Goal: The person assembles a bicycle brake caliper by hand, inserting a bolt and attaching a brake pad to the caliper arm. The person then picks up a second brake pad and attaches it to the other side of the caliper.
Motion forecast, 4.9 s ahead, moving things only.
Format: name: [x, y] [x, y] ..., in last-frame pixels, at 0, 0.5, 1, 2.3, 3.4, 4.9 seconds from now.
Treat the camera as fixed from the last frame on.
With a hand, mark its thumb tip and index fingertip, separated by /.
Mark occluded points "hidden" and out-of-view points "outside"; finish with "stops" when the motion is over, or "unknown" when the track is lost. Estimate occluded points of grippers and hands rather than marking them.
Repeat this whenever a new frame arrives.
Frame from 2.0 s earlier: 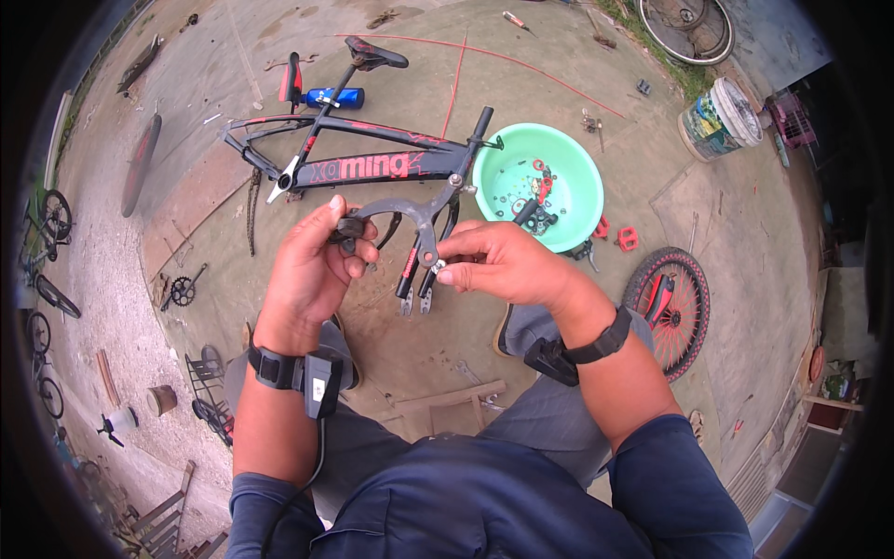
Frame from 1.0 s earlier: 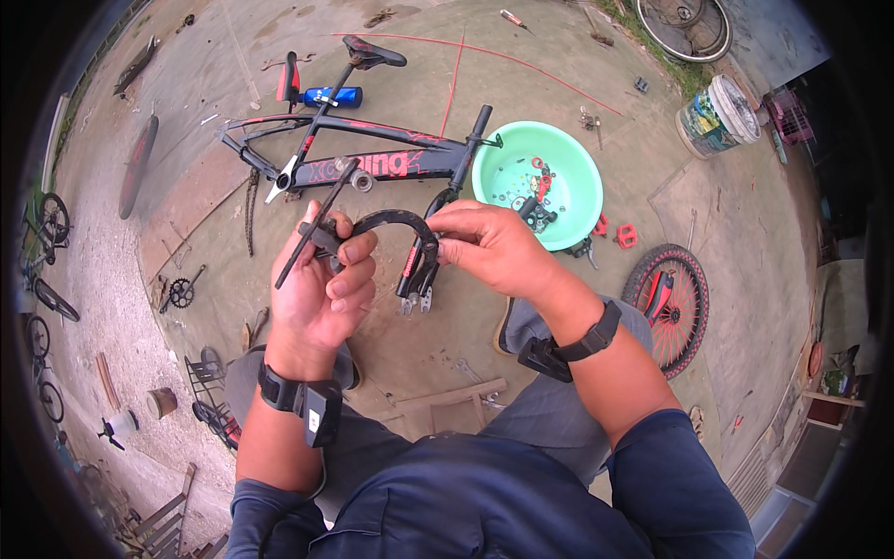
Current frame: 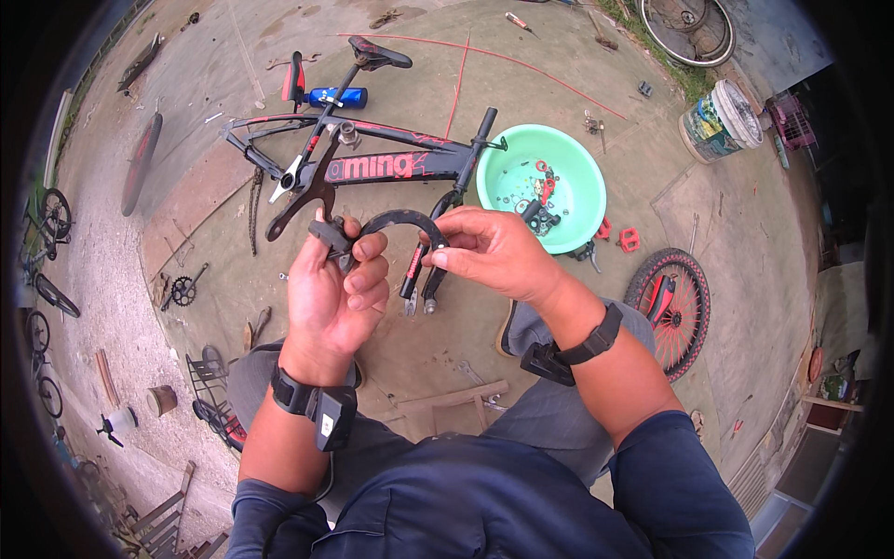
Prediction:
C-shaped dark brake caliper arm: [409, 217] [411, 221] [411, 214] [461, 163] [434, 219] [469, 234]
Y-shaped dark brake caliper arm: [313, 189] [315, 187] [322, 188] [340, 275] [371, 346] [392, 336]
silver pivot bolt: [434, 249] hidden hidden [475, 209] [464, 225] [467, 220]
left hand: [328, 217]/[348, 228] [329, 218]/[349, 234] [330, 219]/[351, 231] [283, 213]/[303, 214] [358, 255]/[386, 246] [398, 296]/[405, 268]
right hand: [436, 259]/[426, 233] [441, 259]/[427, 240] [447, 248]/[430, 242] [490, 191]/[466, 195] [478, 216]/[454, 211] [482, 218]/[460, 201]

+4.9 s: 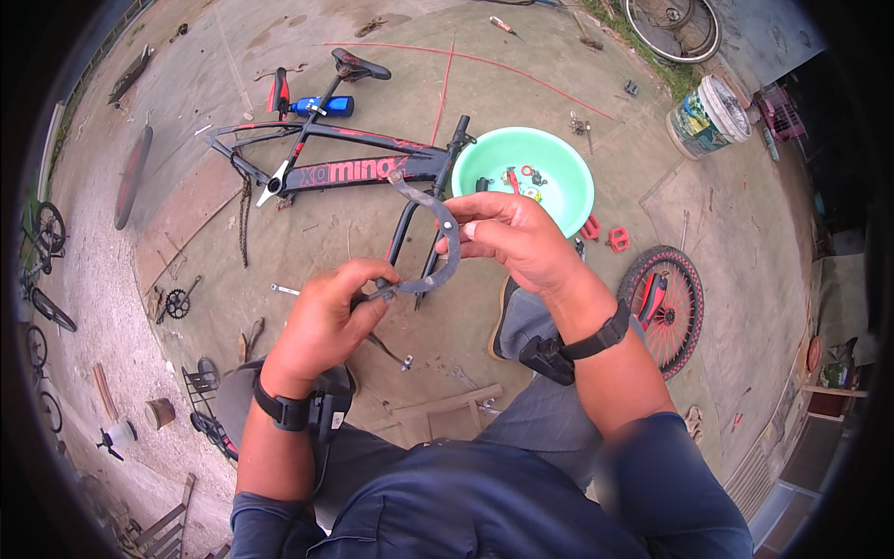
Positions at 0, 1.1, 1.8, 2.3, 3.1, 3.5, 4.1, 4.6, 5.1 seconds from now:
C-shaped dark brake caliper arm: [451, 240] [464, 219] [455, 211] [458, 209] [457, 219] [454, 235] [419, 283] [395, 281] [383, 266]
Y-shaped dark brake caliper arm: [379, 344] [320, 273] [321, 230] [328, 207] [348, 239] [345, 302] [364, 321] [352, 321] [339, 311]
silver pivot bolt: [448, 226] [463, 203] [450, 200] [452, 197] [450, 210] [440, 227] [409, 277] [428, 251] [413, 288]
left hand: [384, 304]/[389, 277] [265, 216]/[280, 219] [260, 214]/[276, 211] [282, 225]/[286, 206] [315, 237]/[319, 224] [352, 249]/[355, 240] [353, 248]/[370, 260] [325, 246]/[341, 257] [317, 240]/[332, 250]
right hand: [463, 225]/[441, 208] [471, 201]/[455, 179] [466, 196]/[450, 176] [467, 195]/[451, 175] [469, 204]/[444, 177] [459, 218]/[432, 194] [420, 266]/[397, 257] [432, 257]/[417, 251] [419, 280]/[406, 283]

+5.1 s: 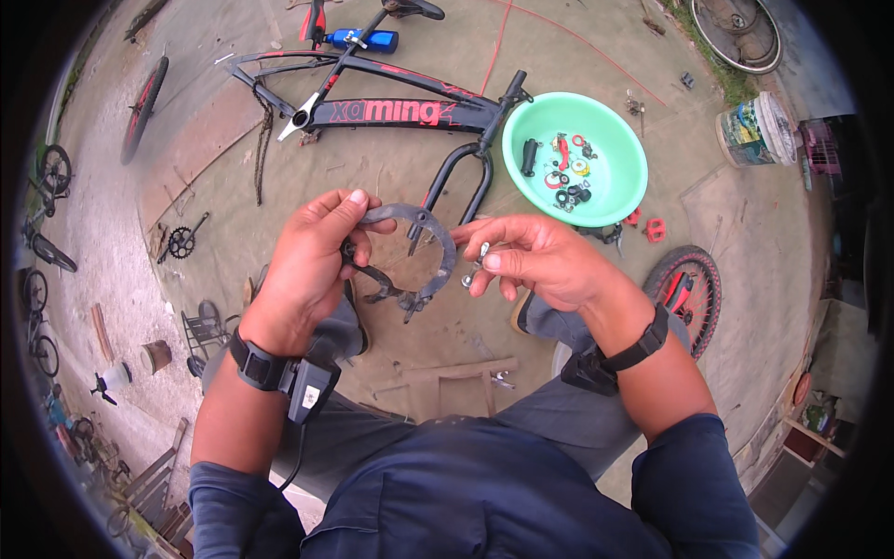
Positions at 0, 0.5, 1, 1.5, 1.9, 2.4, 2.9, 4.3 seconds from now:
C-shaped dark brake caliper arm: [439, 231] [494, 188] [552, 119] [539, 77] [540, 80] [543, 111] [518, 148] [471, 176]
Y-shaped dark brake caliper arm: [379, 278] [322, 231] hidden hidden hidden [357, 197] [433, 258] hidden
silver pivot bolt: [476, 264] [511, 239] [556, 167] [540, 116] [543, 120] [554, 163] [535, 209] [504, 232]
double-coil wire spring: hidden [360, 228] [360, 228] [364, 214] [369, 198] [381, 161] [515, 215] [500, 232]
left hand: [360, 189]/[377, 204] [366, 175]/[359, 186] [353, 240]/[345, 236] [355, 229]/[357, 223] [354, 222]/[356, 220] [373, 153]/[373, 151] [441, 191]/[434, 187] [442, 198]/[437, 185]
right hand: [486, 256]/[466, 256] [524, 233]/[505, 227] [570, 156]/[567, 162] [545, 104]/[552, 112] [556, 109]/[550, 115] [564, 163]/[540, 152] [547, 212]/[513, 195] [515, 239]/[480, 202]

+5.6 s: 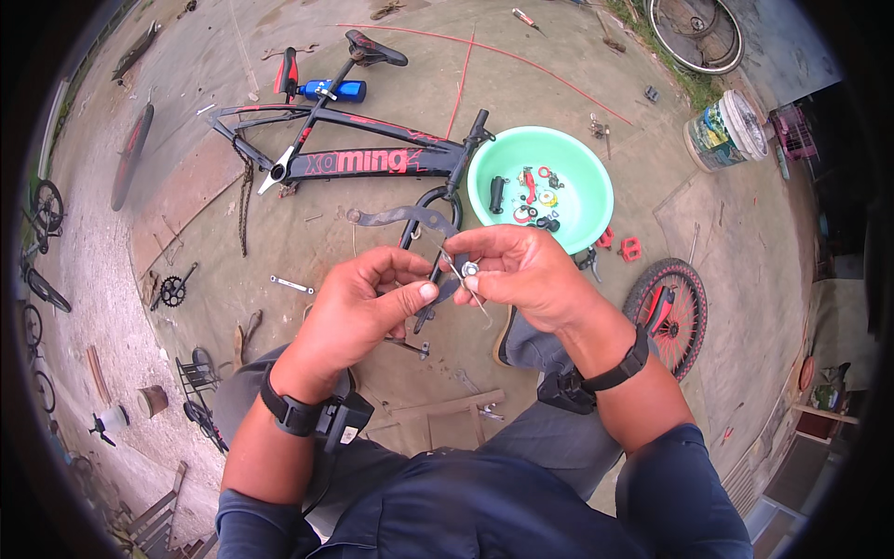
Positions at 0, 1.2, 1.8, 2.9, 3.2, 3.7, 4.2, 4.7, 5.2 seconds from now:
C-shaped dark brake caliper arm: [436, 222] [428, 228] [430, 243] [407, 238] [412, 239] [419, 241] [418, 240] [420, 220] [414, 213]
Y-shaped dark brake caliper arm: [402, 344] [408, 350] [420, 368] [422, 349] [421, 351] [424, 353] [422, 350] hidden hidden
silver pivot bolt: [469, 268] [469, 263] [473, 282] [458, 259] [462, 266] [467, 273] [468, 273] [504, 260] [509, 234]
double-coil wire spring: [462, 278] [464, 277] [467, 289] [458, 260] [465, 269] [465, 272] [464, 274] [514, 255] [522, 231]
left hand: [432, 286]/[430, 273] [439, 298]/[442, 290] [441, 287]/[449, 291] [425, 271]/[434, 271] [428, 275]/[439, 276] [432, 281]/[443, 281] [435, 281]/[445, 276] [449, 302]/[437, 268] [432, 295]/[415, 264]
right hand: [475, 280]/[450, 246] [473, 274]/[457, 252] [487, 296]/[465, 270] [482, 264]/[459, 212] [481, 274]/[451, 242] [483, 280]/[449, 262] [486, 280]/[453, 262] [528, 270]/[498, 250] [532, 243]/[505, 224]

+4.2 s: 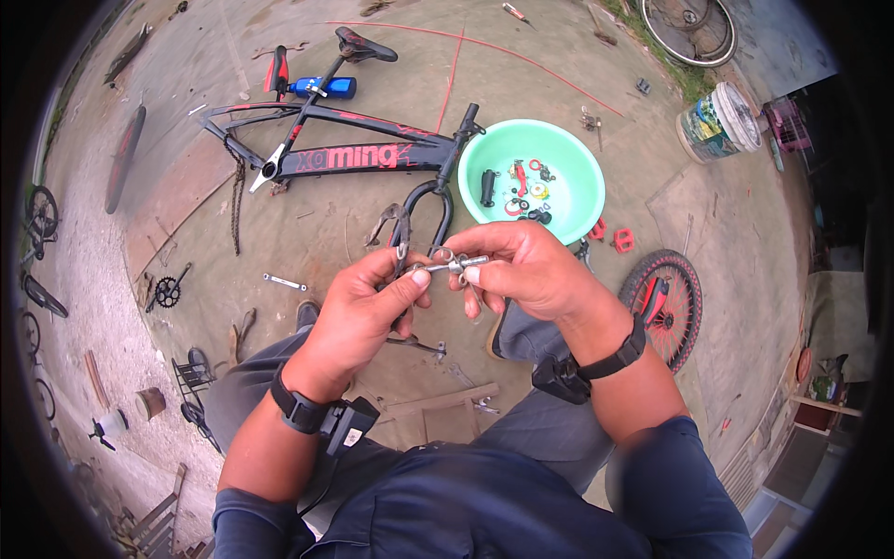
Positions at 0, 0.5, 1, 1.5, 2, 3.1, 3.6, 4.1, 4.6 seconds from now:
C-shaped dark brake caliper arm: [405, 232] [406, 212] [401, 206] [401, 205] [423, 221] [445, 246] [443, 252] [436, 254] [436, 257]
silver pivot bolt: [455, 264] [491, 251] [496, 224] [466, 221] [450, 218] [448, 247] [444, 255] [436, 252] [436, 255]
double-coil wire spring: [451, 266] [501, 246] [508, 221] [476, 219] [452, 218] hidden hidden hidden hidden
left hand: [422, 273]/[433, 268] [437, 294]/[425, 260] [420, 287]/[403, 256] [412, 288]/[398, 252] [421, 302]/[413, 274] [414, 319]/[415, 297] [408, 323]/[408, 302] stops
right hand: [473, 271]/[440, 254] [515, 260]/[485, 240] [519, 234]/[492, 214] [486, 226]/[460, 209] [462, 225]/[442, 210] [444, 243]/[426, 227] [442, 251]/[423, 236] [442, 255]/[420, 242] [442, 256]/[417, 241]

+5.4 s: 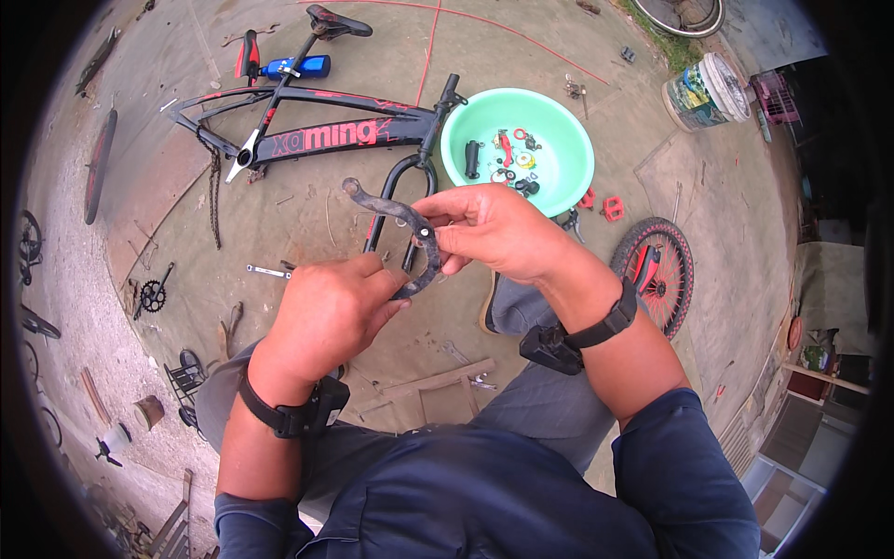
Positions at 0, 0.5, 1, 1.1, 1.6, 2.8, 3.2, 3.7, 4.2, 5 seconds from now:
C-shaped dark brake caliper arm: [425, 235] [421, 233] [419, 229] [420, 229] [420, 229] [421, 226] [422, 227] [417, 241] [404, 251] [407, 262]
silver pivot bolt: [425, 233] [420, 235] hidden hidden hidden [411, 227] [412, 224] [411, 240] [399, 249] [395, 262]
double-coil wire spring: hidden hidden hidden hidden hidden [386, 218] [387, 216] [381, 229] [381, 250] [384, 265]
right hand: [436, 235]/[405, 220] [433, 235]/[408, 215] [425, 227]/[409, 215] [425, 225]/[408, 215] [426, 220]/[407, 216] [429, 209]/[409, 211] [431, 206]/[411, 211] [423, 219]/[403, 227] [412, 228]/[394, 239] [414, 242]/[391, 248]

